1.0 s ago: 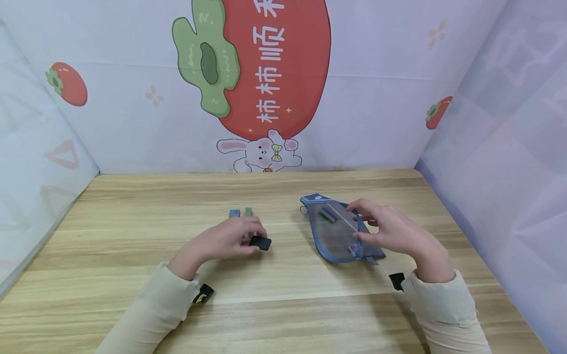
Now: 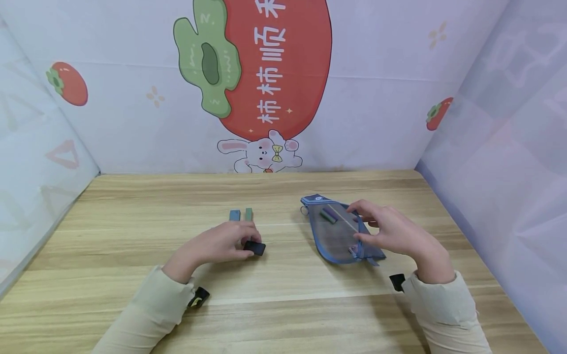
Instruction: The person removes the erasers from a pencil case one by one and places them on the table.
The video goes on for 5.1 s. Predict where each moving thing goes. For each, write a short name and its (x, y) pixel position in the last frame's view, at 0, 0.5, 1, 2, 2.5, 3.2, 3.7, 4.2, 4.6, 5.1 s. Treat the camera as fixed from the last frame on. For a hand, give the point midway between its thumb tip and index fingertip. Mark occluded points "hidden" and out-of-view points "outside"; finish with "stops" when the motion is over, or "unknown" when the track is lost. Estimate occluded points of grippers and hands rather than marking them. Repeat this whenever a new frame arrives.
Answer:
left hand: (256, 252) (259, 255) (262, 257) (263, 254) (278, 241) (300, 235) (318, 240) (335, 240) (343, 240) (350, 242)

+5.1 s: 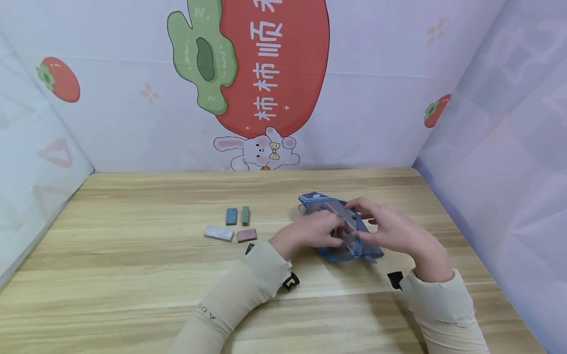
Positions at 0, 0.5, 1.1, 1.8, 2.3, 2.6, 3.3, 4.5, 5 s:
long lilac eraser: hidden hidden hidden (349, 245) (349, 244) (348, 245) (342, 246) (336, 242) (331, 238)
left hand: (348, 240) (353, 244) (351, 246) (351, 245) (348, 246) (345, 246) (340, 248) (331, 241) (327, 238)

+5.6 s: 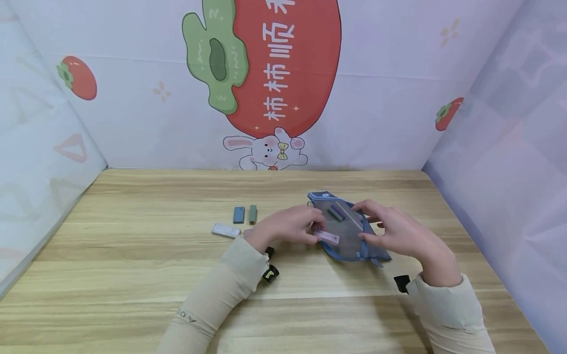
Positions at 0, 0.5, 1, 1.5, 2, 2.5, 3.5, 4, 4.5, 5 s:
long lilac eraser: (327, 237) (316, 234) (305, 231) (288, 231) (276, 231) (265, 231) (242, 235) (233, 241) (232, 246) (232, 247)
left hand: (321, 238) (311, 236) (300, 233) (284, 234) (272, 233) (262, 235) (237, 238) (227, 244) (226, 247) (226, 250)

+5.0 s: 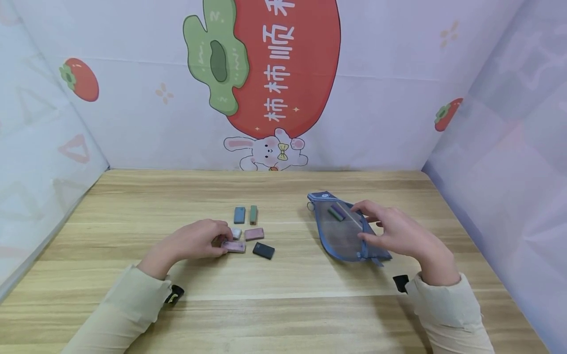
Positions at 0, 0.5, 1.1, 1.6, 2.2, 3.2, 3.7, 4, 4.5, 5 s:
left hand: (226, 250) (225, 251) (224, 249) (225, 242) (235, 240) (260, 236) (277, 234) (286, 232) (305, 230) (318, 232)

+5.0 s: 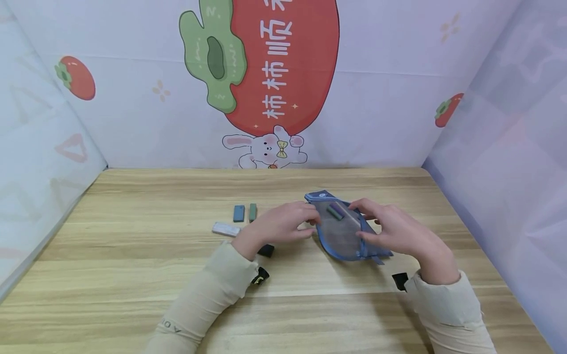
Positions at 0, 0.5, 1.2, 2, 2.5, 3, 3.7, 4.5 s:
purple and green eraser: (336, 211) (336, 211) hidden hidden (334, 219) (330, 222) (325, 231) (327, 232)
left hand: (318, 230) (329, 231) (340, 232) (346, 228) (342, 226) (337, 225) (330, 239) (335, 238)

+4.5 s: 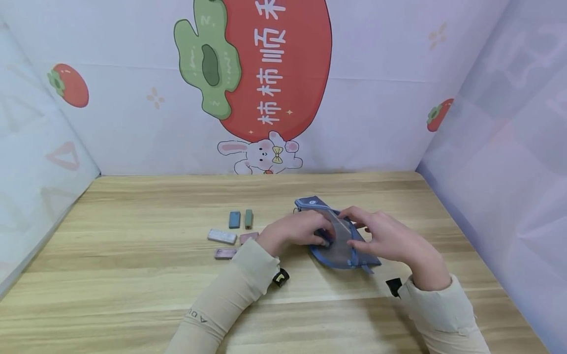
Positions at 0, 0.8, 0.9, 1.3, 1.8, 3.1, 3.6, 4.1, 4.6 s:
purple and green eraser: (323, 236) (327, 236) (326, 236) (324, 234) (319, 230) (288, 233) (282, 236) (272, 237) (262, 241)
left hand: (331, 243) (335, 242) (335, 242) (334, 240) (327, 235) (296, 240) (289, 242) (279, 244) (268, 248)

